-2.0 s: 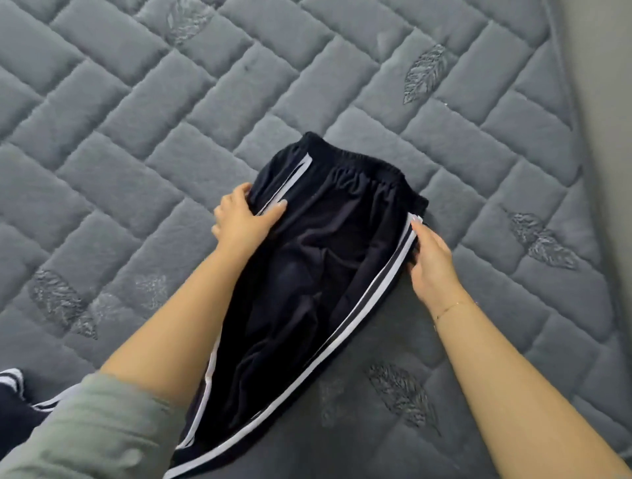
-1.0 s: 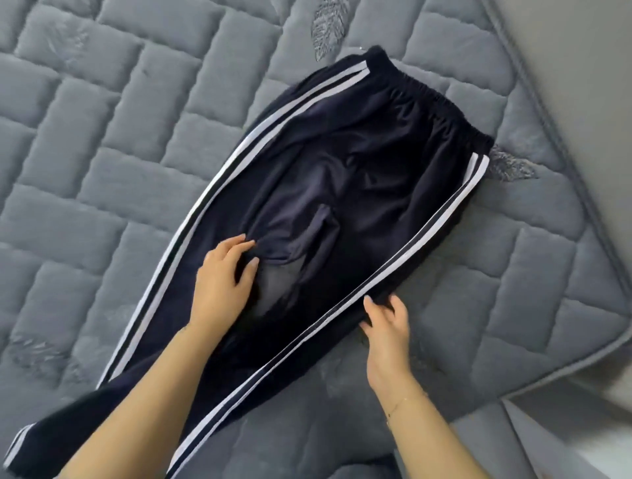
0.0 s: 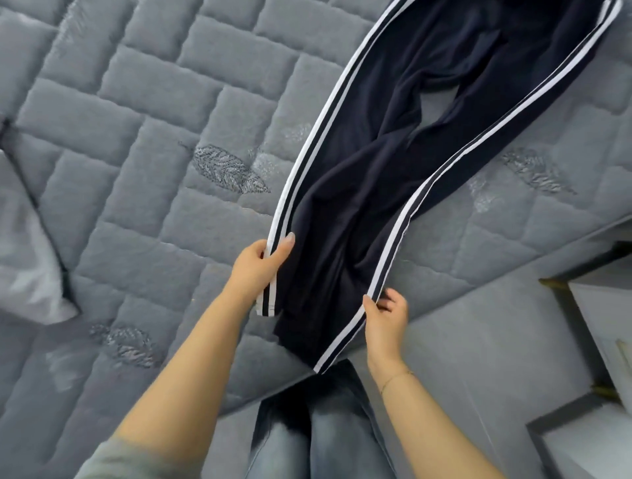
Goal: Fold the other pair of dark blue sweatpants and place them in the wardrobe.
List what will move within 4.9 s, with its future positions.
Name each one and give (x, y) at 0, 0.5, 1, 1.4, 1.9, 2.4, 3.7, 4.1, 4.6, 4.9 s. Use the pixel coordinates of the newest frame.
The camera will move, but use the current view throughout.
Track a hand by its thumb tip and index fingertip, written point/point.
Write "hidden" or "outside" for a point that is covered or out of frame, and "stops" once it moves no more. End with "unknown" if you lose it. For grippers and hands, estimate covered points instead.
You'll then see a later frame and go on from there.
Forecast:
dark blue sweatpants with white stripes: (415, 128) (383, 136) (333, 88) (311, 100) (330, 112) (415, 162) (365, 185) (370, 177) (347, 140) (323, 126)
left hand: (291, 238)/(277, 263) (173, 209)/(175, 216) (120, 201)/(125, 208) (88, 206)/(80, 207) (149, 271)/(145, 266) (307, 323)/(290, 324) (229, 315)/(229, 316) (189, 311)/(198, 319) (97, 229)/(89, 224) (106, 207)/(96, 201)
right hand: (367, 296)/(379, 288) (239, 274)/(237, 275) (177, 236)/(191, 240) (153, 265)/(145, 273) (240, 326)/(242, 317) (336, 337)/(335, 339) (274, 381)/(272, 380) (283, 385)/(300, 373) (226, 279)/(226, 261) (175, 191)/(186, 181)

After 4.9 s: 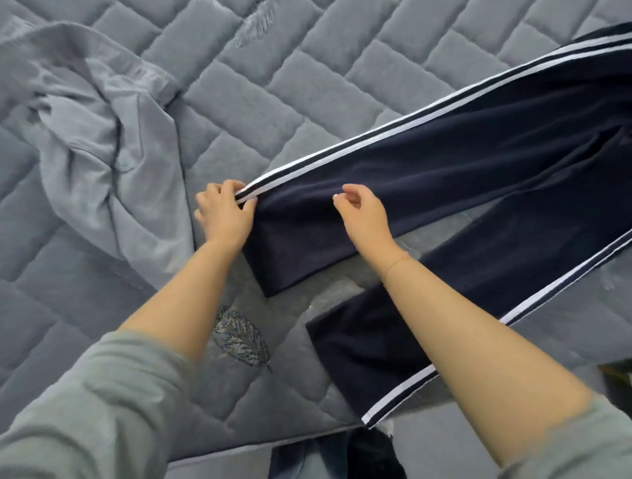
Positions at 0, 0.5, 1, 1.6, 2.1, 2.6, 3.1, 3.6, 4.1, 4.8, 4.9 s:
dark blue sweatpants with white stripes: (504, 173) (477, 153) (546, 226) (543, 221) (543, 221) (581, 180) outside (585, 190) (590, 198) (581, 211) (579, 213)
left hand: (252, 195)/(238, 186) (273, 238)/(269, 234) (375, 425)/(380, 408) (406, 383)/(397, 366) (598, 196)/(590, 178) outside/(608, 56) outside outside outside (615, 162)/(605, 186) (611, 156)/(614, 185)
right hand: (335, 199)/(340, 190) (335, 162)/(341, 163) (459, 336)/(457, 338) (491, 337)/(491, 328) outside outside outside outside outside outside outside

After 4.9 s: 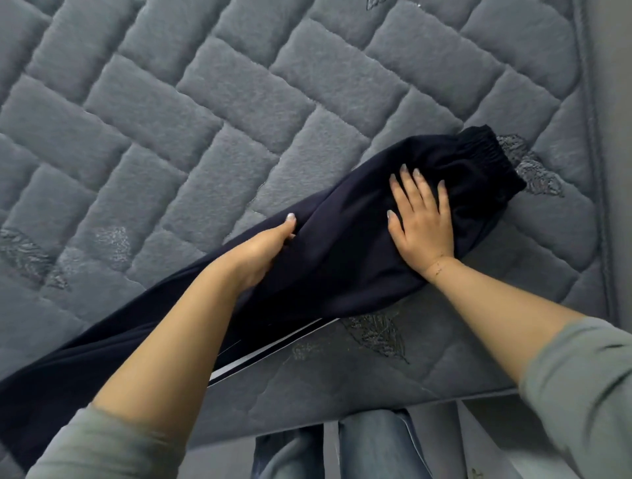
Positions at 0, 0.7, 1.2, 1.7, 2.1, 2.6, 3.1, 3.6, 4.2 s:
dark blue sweatpants with white stripes: (291, 272) (290, 253) (268, 274) (249, 308) (230, 315) (227, 304) (215, 312) (200, 326) (121, 375)
left hand: (296, 216)/(315, 246) (269, 168)/(272, 154) (222, 361)/(217, 358) (184, 381)/(191, 385) (166, 350)/(159, 350) (159, 313)/(142, 324) (97, 328)/(88, 332) (42, 373)/(38, 381) (3, 377)/outside
right hand: (392, 211)/(397, 176) (371, 242)/(367, 214) (309, 329)/(305, 323) (333, 315)/(348, 313) (283, 354)/(293, 374) (234, 229)/(236, 224) (189, 382)/(182, 342) (163, 405)/(164, 428) (101, 437)/(93, 469)

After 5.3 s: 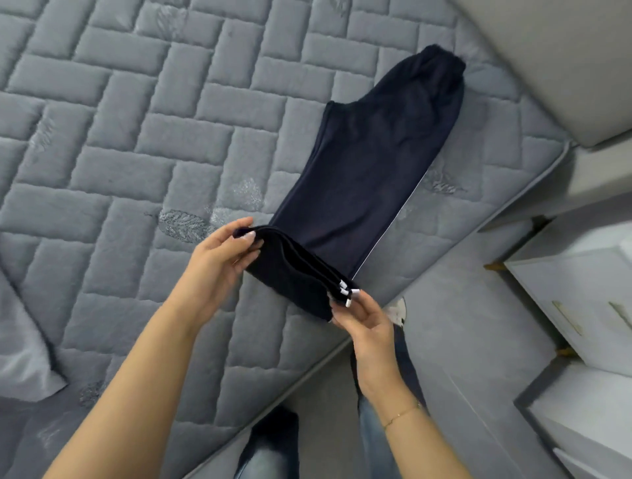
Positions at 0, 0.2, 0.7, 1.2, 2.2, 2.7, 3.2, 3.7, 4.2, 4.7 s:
dark blue sweatpants with white stripes: (355, 193) (390, 159) (411, 126) (399, 128) (400, 146) (428, 112) (425, 117) (408, 117) (429, 128) outside
left hand: (252, 242)/(255, 223) (326, 184)/(330, 164) (420, 47)/(407, 45) (344, 115)/(331, 114) (354, 162)/(343, 160) (371, 111)/(384, 119) (401, 98)/(391, 112) (369, 116)/(363, 129) (416, 101)/(404, 130) outside
right hand: (335, 312)/(336, 289) (393, 221)/(399, 229) (462, 77)/(464, 76) (441, 111)/(448, 118) (400, 210)/(399, 217) (481, 134)/(471, 137) (468, 113)/(461, 133) (444, 101)/(445, 112) (455, 117)/(442, 134) outside

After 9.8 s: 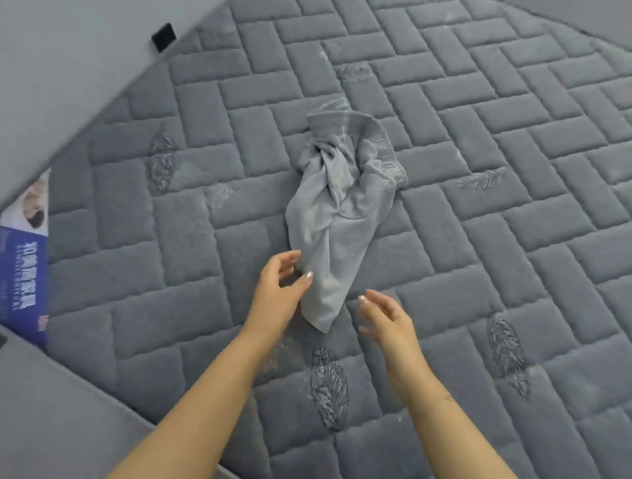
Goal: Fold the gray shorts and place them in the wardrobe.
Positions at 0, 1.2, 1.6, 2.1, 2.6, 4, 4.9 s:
gray shorts: (341, 202) (341, 202) (341, 362) (403, 422) outside outside (461, 346)
left hand: (310, 273)/(304, 253) (292, 349)/(267, 327) (330, 263)/(322, 249) (306, 282)/(273, 275) (627, 50)/(534, 78) outside (325, 343)/(328, 344)
right hand: (360, 301)/(362, 291) (419, 377)/(430, 361) (392, 296)/(401, 276) (597, 415)/(620, 409) unknown

